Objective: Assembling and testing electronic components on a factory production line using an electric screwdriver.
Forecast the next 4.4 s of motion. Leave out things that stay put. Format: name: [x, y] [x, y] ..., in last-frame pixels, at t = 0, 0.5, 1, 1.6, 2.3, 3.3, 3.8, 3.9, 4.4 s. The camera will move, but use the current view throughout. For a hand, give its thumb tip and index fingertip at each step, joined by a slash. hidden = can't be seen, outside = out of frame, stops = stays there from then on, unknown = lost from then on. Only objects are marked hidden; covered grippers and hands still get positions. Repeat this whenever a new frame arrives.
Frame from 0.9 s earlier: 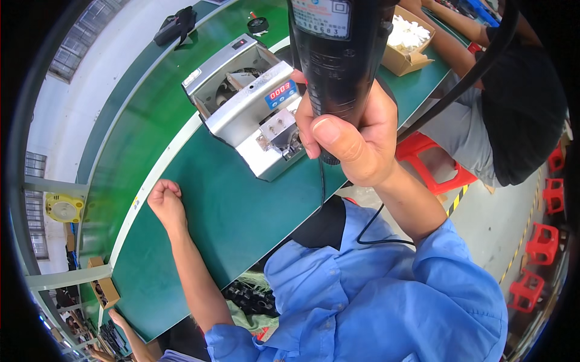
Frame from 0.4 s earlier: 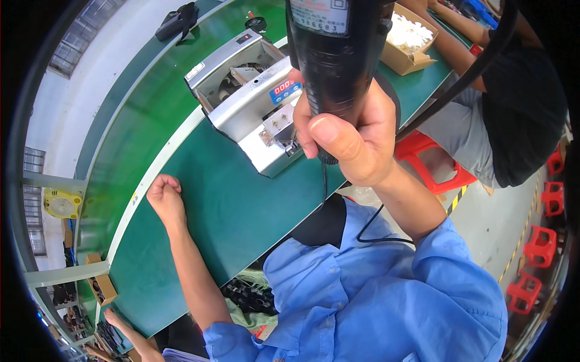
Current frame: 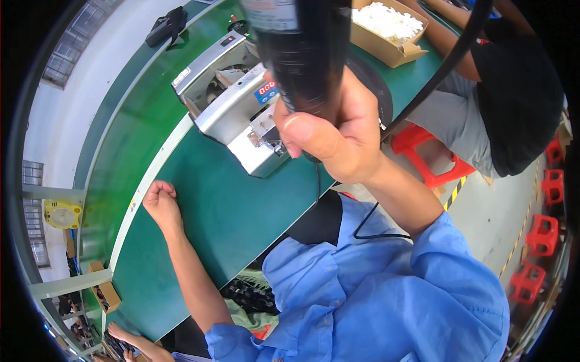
black electric screwdriver: [306, 62] [324, 48] [323, 50] [337, 46] [408, 60] [385, 62] [359, 74] [358, 77] [355, 22]
round black component with red wire: [237, 27] [237, 27] [237, 27] [237, 27] [237, 27] [175, 60] [114, 207] [135, 220] [248, 220]
left hand: [165, 192]/[171, 189] [164, 192]/[168, 189] [163, 193]/[168, 191] [164, 193]/[169, 191] [174, 137]/[181, 137] [200, 67]/[207, 69] [173, 184]/[179, 169] [185, 199]/[190, 183] [263, 216]/[267, 198]
right hand: [287, 132]/[277, 70] [302, 105]/[303, 66] [302, 104]/[303, 61] [306, 113]/[305, 53] [377, 99]/[377, 32] [361, 112]/[349, 50] [361, 112]/[324, 46] [390, 109]/[312, 46] [476, 41]/outside

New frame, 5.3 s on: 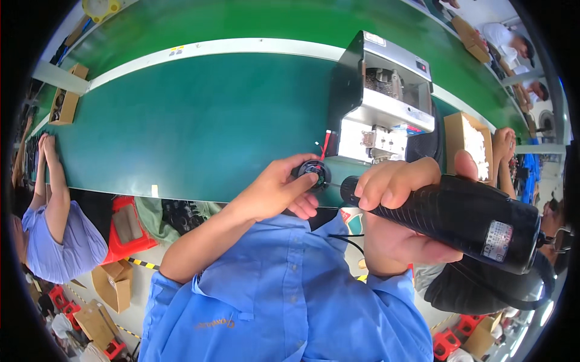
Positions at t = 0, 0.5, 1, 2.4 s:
black electric screwdriver: [451, 214] [438, 198] [430, 199] [466, 208]
round black component with red wire: [313, 176] [314, 177] [314, 177] [296, 178]
left hand: [314, 175]/[319, 163] [316, 177]/[322, 168] [317, 177]/[323, 168] [299, 172]/[305, 172]
right hand: [461, 273]/[475, 144] [455, 267]/[458, 135] [447, 263]/[449, 132] [493, 277]/[505, 152]

